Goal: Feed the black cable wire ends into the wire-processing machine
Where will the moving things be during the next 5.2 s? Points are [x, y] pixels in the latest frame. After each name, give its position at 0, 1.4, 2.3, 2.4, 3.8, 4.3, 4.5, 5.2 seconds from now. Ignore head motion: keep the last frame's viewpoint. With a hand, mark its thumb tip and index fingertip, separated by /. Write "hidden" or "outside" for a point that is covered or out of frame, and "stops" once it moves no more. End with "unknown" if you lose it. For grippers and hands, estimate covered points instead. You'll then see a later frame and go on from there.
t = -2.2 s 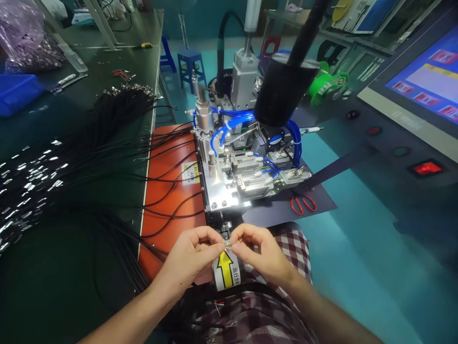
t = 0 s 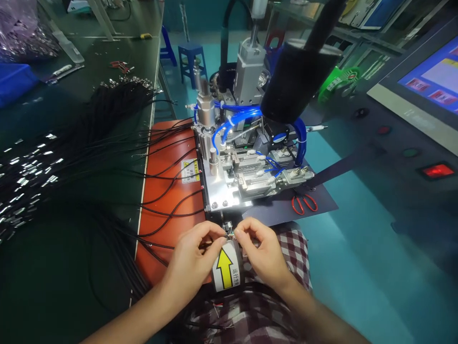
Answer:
black cable with stripped wire ends: [228, 236] [230, 217] [229, 218] stops
left hand: [224, 238]/[225, 238] [215, 234]/[229, 224] [216, 234]/[228, 224] [214, 234]/[227, 224] [213, 234]/[225, 226] [213, 234]/[224, 227] [212, 233]/[224, 227] [210, 238]/[222, 225]
right hand: [236, 230]/[238, 239] [237, 219]/[237, 226] [234, 219]/[238, 227] [234, 218]/[238, 227] [232, 217]/[235, 226] [237, 226]/[236, 234] [235, 222]/[237, 231] [232, 215]/[236, 226]

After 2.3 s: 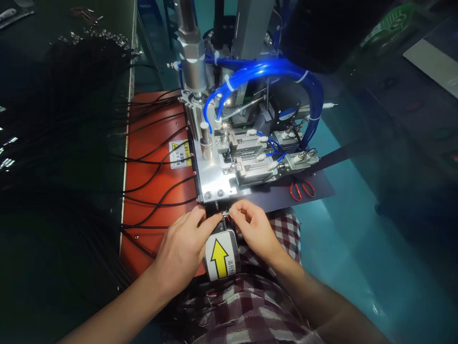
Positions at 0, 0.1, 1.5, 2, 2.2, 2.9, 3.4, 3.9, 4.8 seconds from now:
black cable with stripped wire ends: [224, 215] [224, 215] [222, 218] [225, 219] [225, 219] [225, 218] [230, 216] [233, 211] [153, 225]
left hand: [209, 226]/[222, 215] [207, 226]/[221, 215] [205, 226]/[219, 217] [205, 226]/[218, 218] [204, 226]/[218, 217] [202, 230]/[216, 216] [203, 229]/[222, 215] [203, 229]/[221, 214] [167, 255]/[182, 226]
right hand: [230, 209]/[233, 217] [229, 208]/[233, 218] [227, 208]/[230, 216] [232, 217]/[231, 225] [230, 213]/[232, 221] [227, 206]/[232, 216] [226, 203]/[230, 216] [228, 202]/[230, 214] [249, 202]/[240, 212]

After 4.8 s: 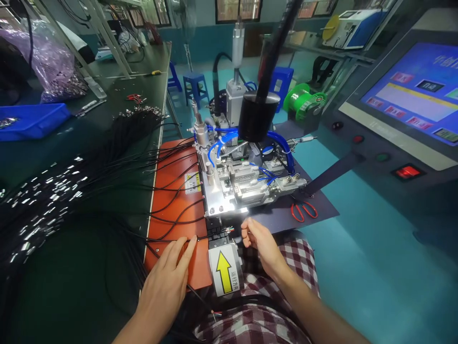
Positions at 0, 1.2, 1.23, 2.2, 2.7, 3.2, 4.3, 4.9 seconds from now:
black cable with stripped wire ends: hidden [219, 255] [219, 255] [230, 246] [226, 242] stops
left hand: [183, 264]/[195, 239] [210, 267]/[217, 268] [213, 266]/[219, 266] [229, 249]/[231, 255] [227, 246]/[226, 250] [227, 244]/[223, 251] [224, 242]/[224, 239] [225, 241]/[221, 249]
right hand: [247, 218]/[243, 228] [231, 250]/[230, 255] [230, 249]/[230, 255] [233, 232]/[235, 244] [235, 233]/[230, 238] [241, 229]/[241, 247] [226, 246]/[225, 254] [231, 240]/[230, 245]

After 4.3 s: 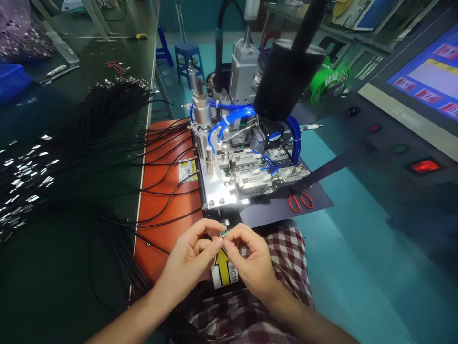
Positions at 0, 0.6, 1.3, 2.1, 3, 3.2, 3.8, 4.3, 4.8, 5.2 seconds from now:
black cable with stripped wire ends: [223, 238] [223, 239] [223, 240] [222, 241] [225, 244] [226, 251] [227, 257] [224, 243] stops
left hand: [224, 238]/[223, 233] [225, 237]/[220, 245] [225, 237]/[222, 243] [226, 238]/[219, 245] [227, 241]/[222, 249] [229, 248]/[223, 253] [227, 255]/[224, 257] [226, 241]/[221, 247] [226, 239]/[219, 246] [226, 241]/[222, 242]
right hand: [224, 242]/[224, 250] [230, 235]/[230, 240] [227, 239]/[228, 241] [226, 240]/[228, 246] [227, 242]/[230, 245] [228, 245]/[231, 250] [229, 250]/[232, 254] [229, 245]/[230, 248] [226, 238]/[224, 237] [227, 238]/[231, 247]

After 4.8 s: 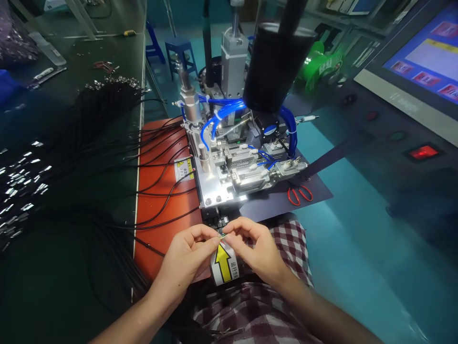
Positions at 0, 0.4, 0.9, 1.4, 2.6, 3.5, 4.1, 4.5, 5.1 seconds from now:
black cable with stripped wire ends: [221, 237] [223, 238] [226, 232] [225, 221] stops
left hand: [224, 237]/[218, 244] [225, 240]/[221, 241] [220, 237]/[223, 234] [211, 230]/[225, 225] [213, 230]/[224, 221] [216, 230]/[224, 222] [213, 229]/[223, 224] [213, 231]/[220, 226] [212, 231]/[220, 227]
right hand: [225, 236]/[224, 235] [226, 236]/[230, 245] [230, 228]/[236, 236] [230, 216]/[234, 222] [231, 217]/[234, 223] [229, 215]/[232, 222] [227, 215]/[229, 221] [231, 214]/[234, 222] [232, 222]/[233, 230]

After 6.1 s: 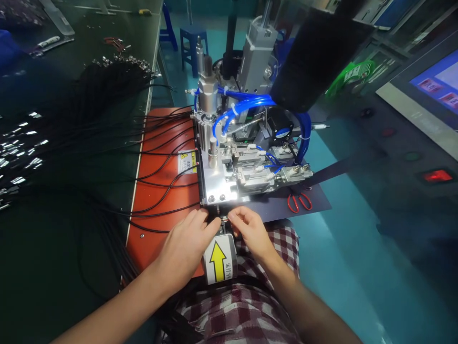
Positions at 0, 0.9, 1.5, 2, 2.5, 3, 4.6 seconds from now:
black cable with stripped wire ends: [223, 220] [224, 220] [220, 220] [165, 212] stops
black cable with stripped wire ends: hidden hidden hidden hidden hidden [183, 244] [223, 241]
left hand: [207, 232]/[217, 225] [211, 231]/[223, 222] [179, 256]/[193, 229] [182, 256]/[192, 230] [172, 278]/[178, 292] [163, 254]/[170, 258] [225, 243]/[223, 252]
right hand: [228, 213]/[231, 220] [228, 212]/[231, 222] [228, 212]/[231, 222] [251, 209]/[244, 222] [259, 217]/[254, 227] [255, 225]/[246, 239] [228, 240]/[230, 249]

